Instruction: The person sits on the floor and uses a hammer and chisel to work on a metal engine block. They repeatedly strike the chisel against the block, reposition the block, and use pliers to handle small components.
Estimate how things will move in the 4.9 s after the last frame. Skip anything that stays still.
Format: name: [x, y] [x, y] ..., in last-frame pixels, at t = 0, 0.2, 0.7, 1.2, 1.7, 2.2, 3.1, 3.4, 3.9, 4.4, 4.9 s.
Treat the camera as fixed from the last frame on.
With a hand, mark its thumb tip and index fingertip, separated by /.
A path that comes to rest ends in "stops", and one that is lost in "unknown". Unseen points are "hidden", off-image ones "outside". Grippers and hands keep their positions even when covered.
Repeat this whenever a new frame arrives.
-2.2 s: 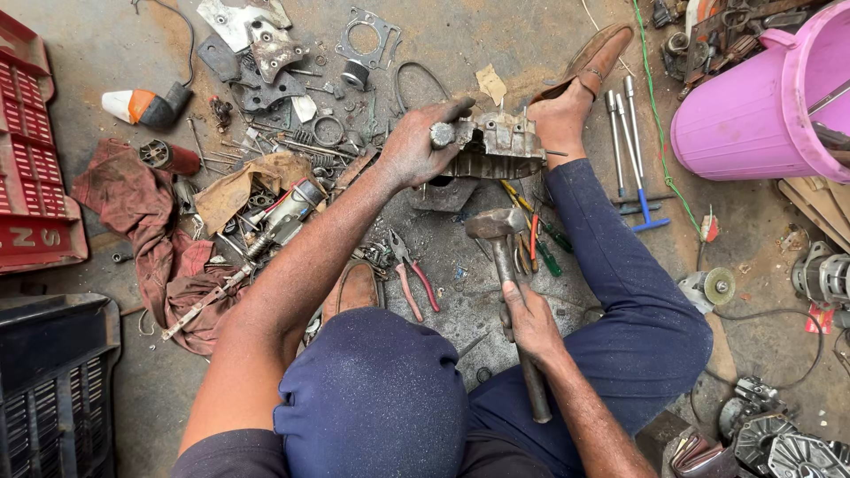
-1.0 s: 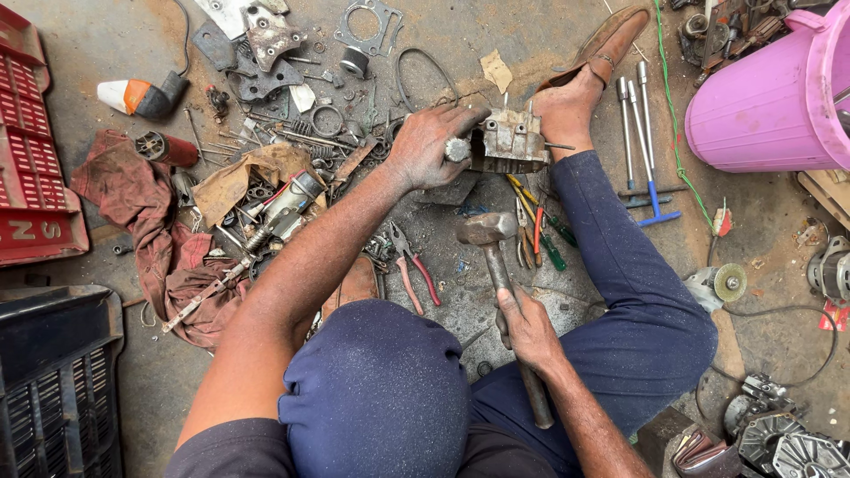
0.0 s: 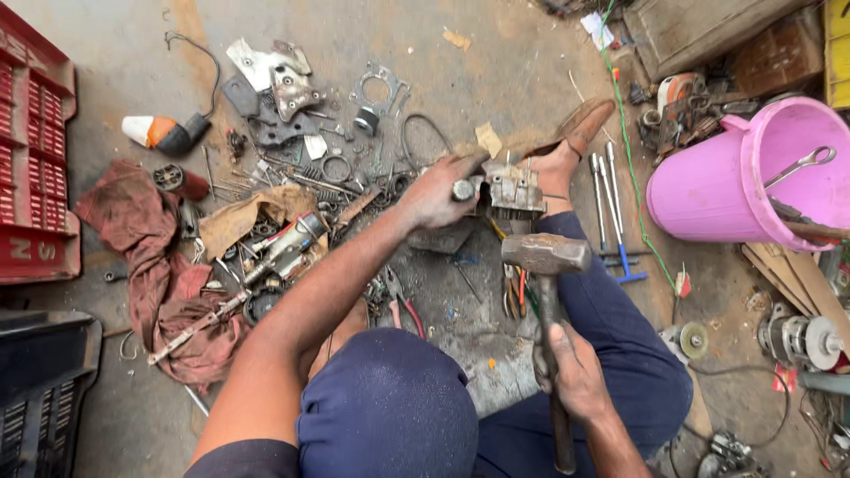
steel-handled sledge hammer: [550, 316] [508, 338] [458, 344] [461, 353] stops
long steel chisel: [462, 191] [460, 176] [432, 198] [401, 161] [345, 181] [302, 240] [378, 279] stops
grey metal engine casing: [505, 194] [504, 184] [486, 162] [467, 157] [432, 113] [428, 128] stops
small shiny metal fragment with rod: hidden hidden hidden hidden [442, 210] [438, 224] [432, 248] [434, 247] [398, 240] [390, 239] [391, 234]
left hand: [474, 194]/[485, 148] [474, 190]/[489, 147] [442, 187]/[454, 145] [408, 171]/[421, 131] [362, 183]/[378, 146] [323, 229]/[333, 205] [400, 307]/[398, 289] [406, 306]/[406, 280] [393, 258]/[392, 254] [389, 266]/[386, 256] [382, 258]/[385, 250]
right hand: [554, 319]/[535, 335] [487, 340]/[493, 347] [439, 341]/[448, 350] [440, 349]/[466, 348] [471, 237]/[462, 225] [449, 219]/[443, 217] [444, 273]/[438, 265] [435, 270]/[429, 269] [417, 309]/[417, 294] [422, 327]/[423, 310] [420, 325]/[424, 323]

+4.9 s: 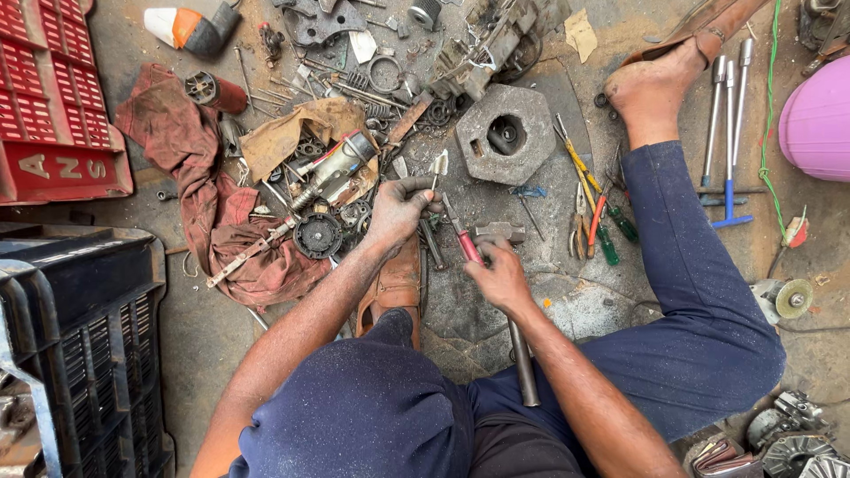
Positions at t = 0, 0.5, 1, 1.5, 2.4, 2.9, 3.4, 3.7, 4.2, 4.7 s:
steel-handled sledge hammer: [511, 300] [511, 300] [511, 300] [511, 300] [511, 300] [511, 300] [511, 300] [519, 297] [547, 152] [550, 153]
grey metal engine casing: [486, 46] [486, 46] [486, 46] [486, 46] [486, 46] [466, 31] stops
red-handled pliers: [462, 236] [465, 243] [470, 230] [462, 192] [440, 178] stops
small shiny metal fragment with rod: [440, 167] [447, 173] [455, 165] [470, 138] [463, 134] [463, 132] [468, 134] [467, 132] [463, 124] [466, 121]
left hand: [429, 193]/[433, 183] [437, 202]/[430, 181] [442, 193]/[429, 165] [465, 199]/[456, 195] [460, 196]/[441, 190] [461, 209]/[440, 193] [456, 204]/[443, 193] stops
right hand: [467, 266]/[472, 262] [475, 280]/[464, 250] [468, 262]/[467, 246] [448, 218]/[465, 217] [504, 180]/[519, 165] [473, 79]/[481, 64] [504, 278]/[529, 273] [503, 301]/[505, 298] [528, 194]/[568, 139] [545, 200]/[568, 144]

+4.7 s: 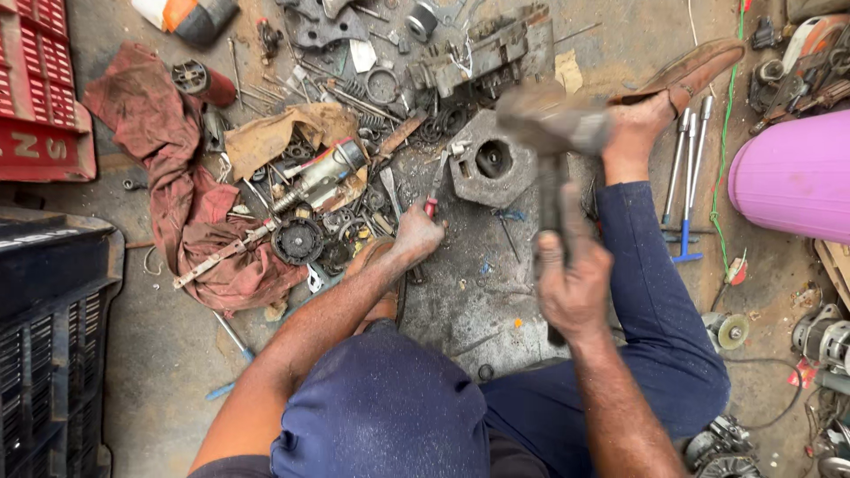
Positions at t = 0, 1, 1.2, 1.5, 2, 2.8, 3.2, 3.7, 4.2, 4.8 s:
steel-handled sledge hammer: [551, 193] [503, 223] [584, 186] [514, 196] [696, 199] [494, 225] [594, 193] [517, 228] [518, 192] [559, 194]
small shiny metal fragment with rod: [458, 149] [457, 146] [457, 145] [459, 141] [456, 152] [450, 153] [447, 153] [446, 165] [445, 156] [449, 162]
left hand: [444, 226]/[430, 210] [436, 213]/[427, 193] [435, 225]/[425, 218] [430, 224]/[425, 213] [433, 228]/[422, 212] [425, 230]/[416, 213] [421, 227]/[417, 207] [422, 226]/[418, 204] [417, 230]/[414, 213] [424, 227]/[420, 209]
right hand: [543, 235]/[570, 186] [490, 212]/[511, 208] [565, 232]/[563, 211] [504, 198]/[513, 202] [643, 252]/[610, 214] [486, 215]/[498, 223] [565, 228]/[555, 200] [514, 234]/[519, 235] [507, 206]/[522, 212] [546, 225]/[562, 197]

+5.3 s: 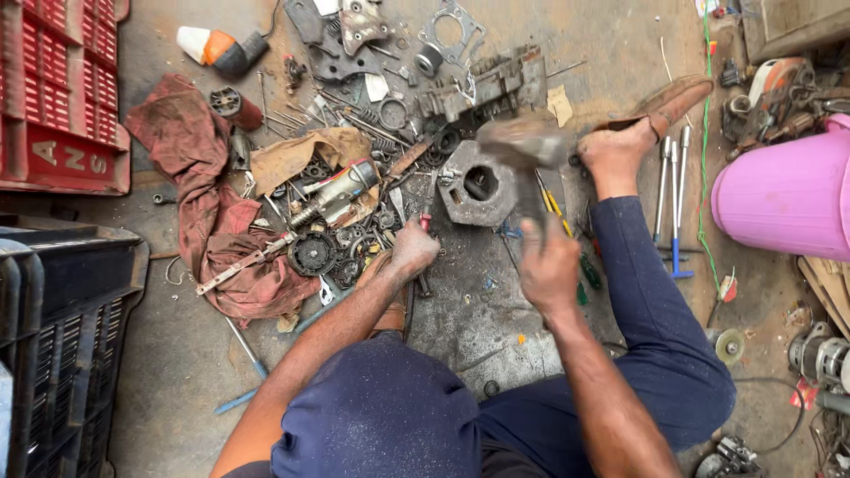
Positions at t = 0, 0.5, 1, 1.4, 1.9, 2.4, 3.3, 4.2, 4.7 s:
steel-handled sledge hammer: [531, 206] [504, 258] [494, 223] [510, 279] [499, 290] [500, 276] stops
red-handled pliers: [426, 215] [426, 212] [422, 215] [423, 204] [405, 198] [390, 213] [382, 245] [389, 235] [383, 235]
small shiny metal fragment with rod: [448, 175] [450, 173] [452, 178] [453, 182] [453, 182] [495, 202] [615, 258] [608, 477] outside
left hand: [428, 236]/[420, 222] [437, 236]/[423, 225] [432, 236]/[416, 220] [416, 221]/[409, 202] [410, 218]/[397, 202] [412, 229]/[396, 224] [406, 253]/[401, 251] [609, 111]/[598, 114] unknown
right hand: [527, 220]/[535, 226] [503, 252]/[506, 267] [484, 216]/[498, 223] [507, 278]/[513, 284] [497, 288]/[509, 291] [456, 188]/[446, 174] [628, 257]/[608, 222] outside/[600, 473] outside

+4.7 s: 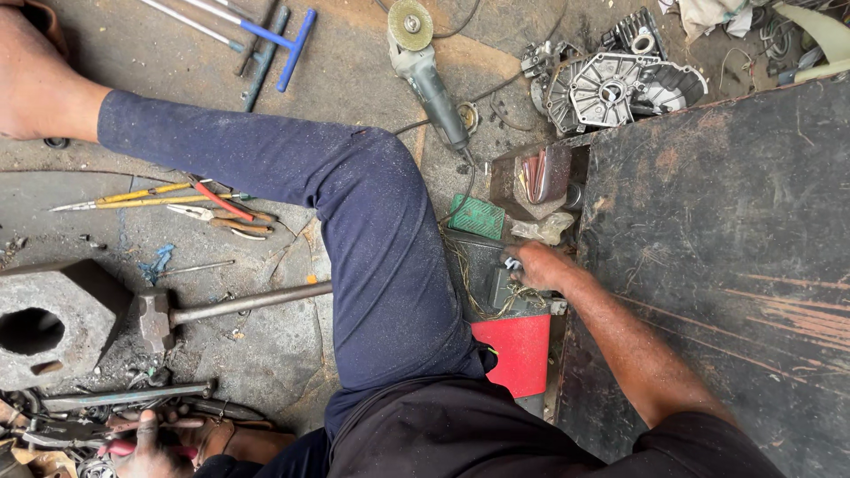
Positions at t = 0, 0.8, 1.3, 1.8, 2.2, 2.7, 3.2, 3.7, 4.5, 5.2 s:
red-handled pliers: [125, 447] [131, 443] [128, 430] [148, 419] [158, 410] [186, 432] [190, 434] [194, 418] [188, 423] [181, 420]
small shiny metal fragment with rod: [511, 264] [545, 136] hidden hidden hidden hidden hidden hidden hidden hidden
right hand: [516, 278]/[504, 260] [537, 147]/[539, 130] [656, 41]/[680, 12] [325, 196]/[304, 171] [140, 376]/[113, 349] [36, 459]/[13, 439] [178, 385]/[172, 365] outside outside [58, 358]/outside

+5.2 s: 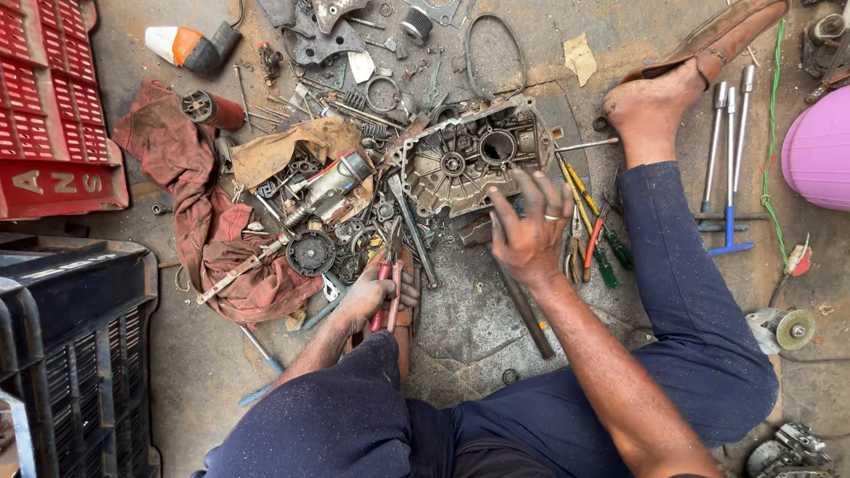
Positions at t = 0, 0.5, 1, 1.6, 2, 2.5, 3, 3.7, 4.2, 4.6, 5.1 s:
right hand: [498, 211]/[498, 186] [552, 144]/[576, 120] [543, 138]/[559, 120] [541, 137]/[559, 120] [542, 134]/[561, 118] [542, 135]/[562, 116] [538, 136]/[561, 116] [537, 137]/[559, 117] [541, 135]/[562, 115] [542, 137]/[562, 118] [542, 129]/[560, 120]

